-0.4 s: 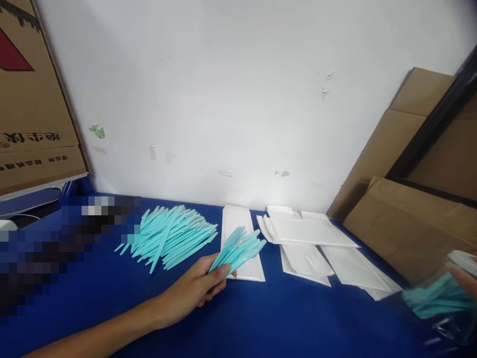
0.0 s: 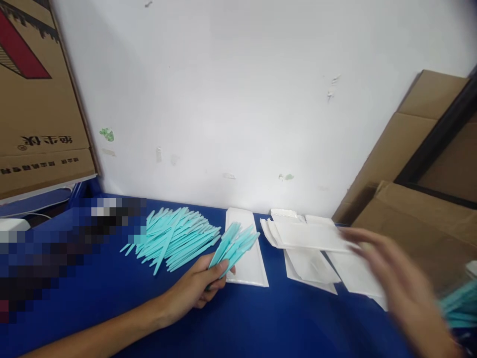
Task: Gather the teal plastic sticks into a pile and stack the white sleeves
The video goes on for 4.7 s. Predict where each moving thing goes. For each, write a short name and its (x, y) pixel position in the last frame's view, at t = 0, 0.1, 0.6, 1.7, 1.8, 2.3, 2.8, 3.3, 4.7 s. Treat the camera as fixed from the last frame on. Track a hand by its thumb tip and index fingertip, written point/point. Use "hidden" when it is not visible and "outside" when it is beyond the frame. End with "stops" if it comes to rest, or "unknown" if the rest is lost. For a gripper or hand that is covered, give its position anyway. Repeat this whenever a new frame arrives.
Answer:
small bunch of teal plastic sticks: (232, 249) (232, 249) (233, 257) (213, 259) (215, 257) hidden hidden hidden hidden
large pile of teal plastic sticks: (174, 238) (174, 238) (174, 238) (174, 238) (174, 238) (178, 238) (190, 248) stops
white sleeve: (245, 246) (245, 246) (245, 246) (258, 244) (261, 244) (261, 249) (261, 249) (259, 245) (258, 252)
left hand: (232, 258)/(230, 274) (230, 257)/(230, 275) (239, 270)/(232, 278) (215, 263)/(212, 242) (214, 261)/(210, 246) (214, 242)/(208, 237) (177, 211)/(162, 214) (186, 217)/(174, 212) (184, 218)/(173, 210)
right hand: (345, 253)/(333, 224) (300, 247)/(293, 219) (253, 233)/(235, 227) (239, 252)/(237, 251) (229, 268)/(231, 270) (216, 291)/(216, 292) (219, 286)/(211, 279) (236, 261)/(244, 244) (313, 243)/(299, 213)

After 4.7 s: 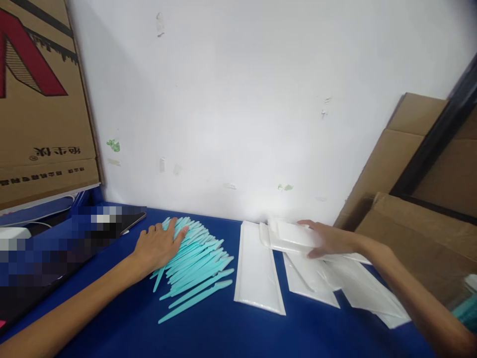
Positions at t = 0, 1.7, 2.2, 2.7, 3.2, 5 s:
bundle of white sleeves: (309, 240) (313, 214) (333, 238) (359, 268) stops
pair of white sleeves: (309, 271) (309, 271) (309, 271) (309, 271) (302, 264) (354, 268)
right hand: (313, 255)/(299, 223) (303, 221)/(299, 197) unknown

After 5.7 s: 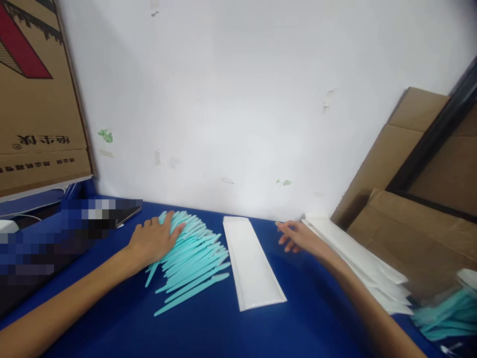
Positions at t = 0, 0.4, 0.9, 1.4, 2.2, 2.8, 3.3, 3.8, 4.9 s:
large pile of teal plastic sticks: (189, 254) (189, 254) (189, 254) (189, 254) (189, 254) (205, 261) (207, 262) (204, 259) (198, 241)
white sleeve: (250, 261) (247, 262) (311, 224) (359, 264) stops
left hand: (182, 225)/(170, 212) (182, 224)/(170, 212) (181, 225)/(170, 212) (182, 224)/(171, 212) (178, 213)/(172, 212) (193, 227)/(190, 223) (198, 234)/(191, 222) (193, 228)/(189, 221) (187, 222)/(184, 213)
right hand: (275, 223)/(279, 235) (251, 245)/(265, 256) (319, 212)/(318, 211) unknown

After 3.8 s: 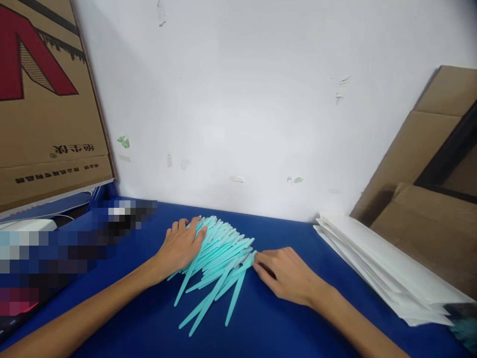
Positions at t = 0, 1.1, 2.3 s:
large pile of teal plastic sticks: (216, 256) (209, 238) (202, 234)
left hand: (204, 226)/(200, 219) (199, 220)/(196, 211) (233, 252)/(228, 267)
right hand: (255, 265)/(266, 275) (226, 252)/(217, 237) (224, 276)/(235, 286)

